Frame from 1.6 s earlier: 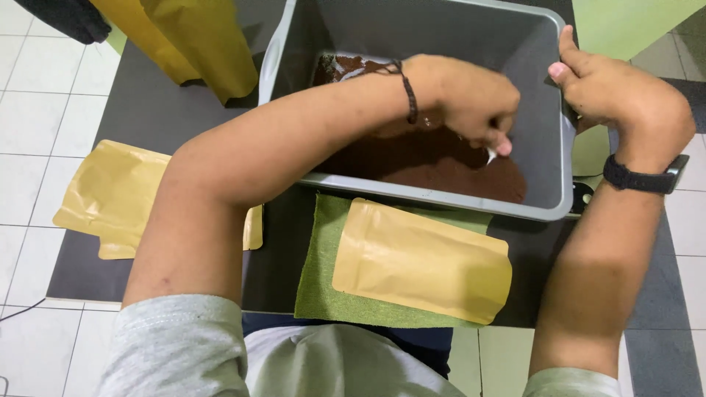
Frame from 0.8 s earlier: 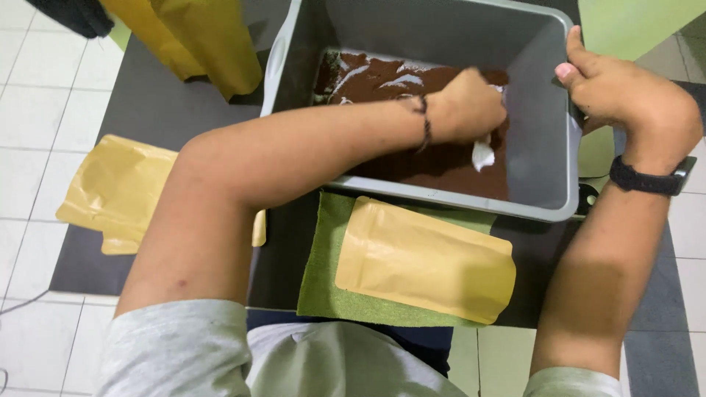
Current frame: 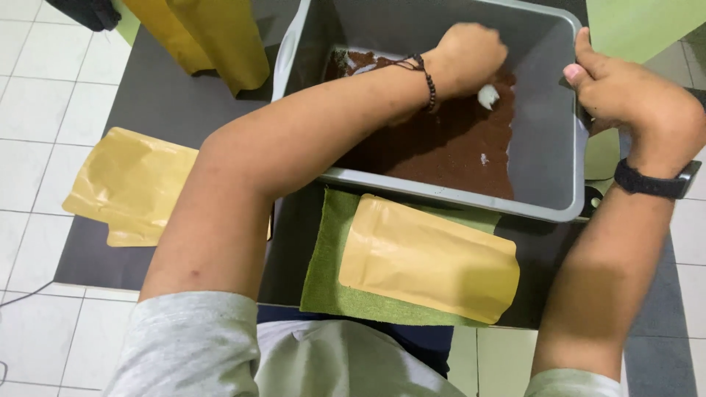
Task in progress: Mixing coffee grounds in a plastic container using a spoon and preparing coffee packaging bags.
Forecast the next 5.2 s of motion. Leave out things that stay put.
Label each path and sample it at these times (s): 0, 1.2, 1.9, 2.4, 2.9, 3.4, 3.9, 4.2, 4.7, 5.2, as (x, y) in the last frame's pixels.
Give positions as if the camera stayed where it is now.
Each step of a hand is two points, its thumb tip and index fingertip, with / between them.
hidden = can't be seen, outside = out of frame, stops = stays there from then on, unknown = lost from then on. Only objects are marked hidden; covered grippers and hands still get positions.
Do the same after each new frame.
white plastic spoon: (488, 94) (498, 145) (494, 104) (502, 77) (492, 117) (486, 130) (489, 139) (503, 139) (500, 117) (494, 103)
left hand: (495, 79)/(482, 73) (508, 155)/(497, 124) (503, 81)/(492, 88) (486, 60)/(487, 72) (499, 113)/(475, 92) (501, 127)/(482, 100) (505, 144)/(485, 115) (512, 141)/(499, 121) (505, 95)/(492, 97) (503, 73)/(491, 78)

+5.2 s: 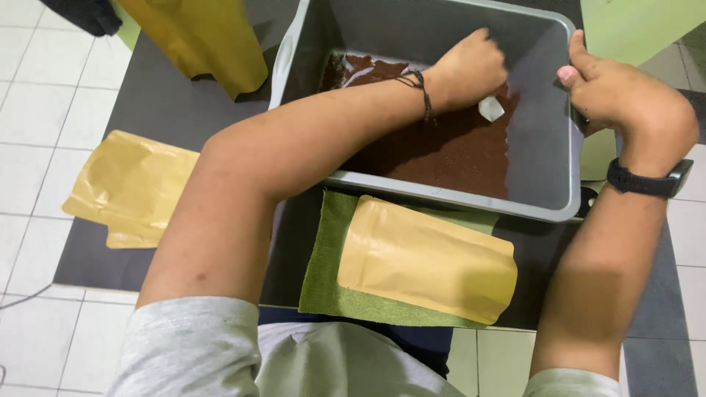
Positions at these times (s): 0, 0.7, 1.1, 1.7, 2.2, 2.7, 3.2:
white plastic spoon: (490, 106) (466, 141) (479, 158) (486, 123) (482, 110) (489, 88) (490, 66)
left hand: (497, 77)/(486, 82) (459, 140)/(452, 128) (486, 140)/(479, 131) (494, 107)/(489, 99) (493, 103)/(486, 103) (480, 71)/(476, 79) (480, 53)/(475, 62)

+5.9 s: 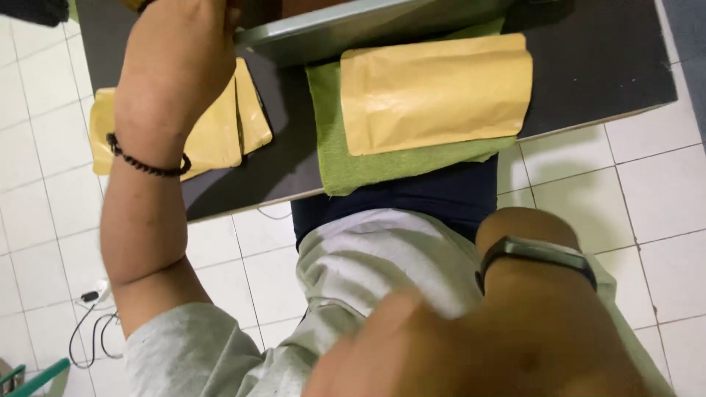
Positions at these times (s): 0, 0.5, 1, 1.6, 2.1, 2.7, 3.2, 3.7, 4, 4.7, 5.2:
left hand: (217, 22)/(223, 18) (210, 24)/(218, 37) (216, 18)/outside (212, 22)/(227, 44) (279, 15)/(269, 3) outside outside outside outside outside outside

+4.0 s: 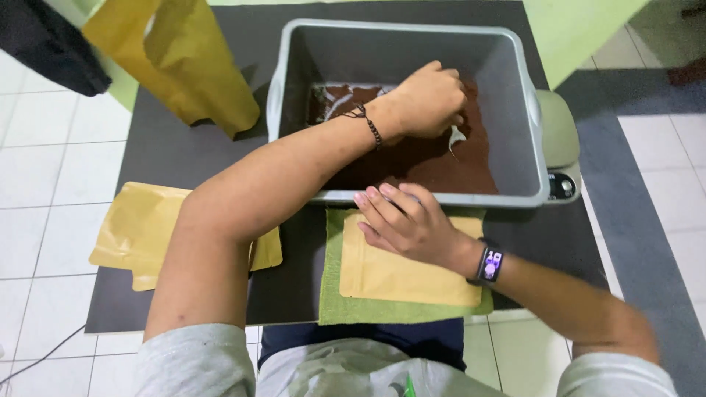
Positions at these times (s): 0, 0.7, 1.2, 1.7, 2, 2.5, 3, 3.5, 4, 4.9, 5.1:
white plastic spoon: (455, 135) (463, 144) (461, 145) (459, 135) (459, 123) (456, 116) (466, 99) (462, 88) (462, 94) (462, 105) (464, 119)
left hand: (461, 124)/(446, 113) (469, 129)/(454, 117) (464, 124)/(453, 118) (458, 116)/(450, 113) (462, 105)/(454, 103) (452, 99)/(443, 100) (443, 88)/(437, 94) (434, 74)/(438, 87) (424, 79)/(426, 81) (442, 90)/(444, 96) (456, 97)/(441, 99)
right hand: (356, 226)/(356, 199) (359, 240)/(361, 201) (356, 236)/(360, 200) (356, 240)/(360, 203) (356, 236)/(361, 201) (356, 238)/(360, 199) (355, 236)/(359, 201) (353, 239)/(358, 200) (357, 236)/(359, 200) stops

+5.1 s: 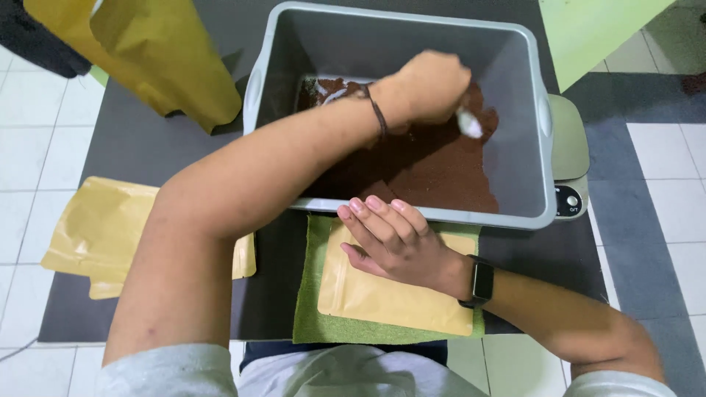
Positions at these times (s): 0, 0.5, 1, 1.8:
white plastic spoon: (467, 121) (464, 152) (463, 153) (477, 120)
left hand: (459, 97)/(443, 98) (465, 126)/(456, 120) (466, 133)/(455, 124) (456, 100)/(466, 113)

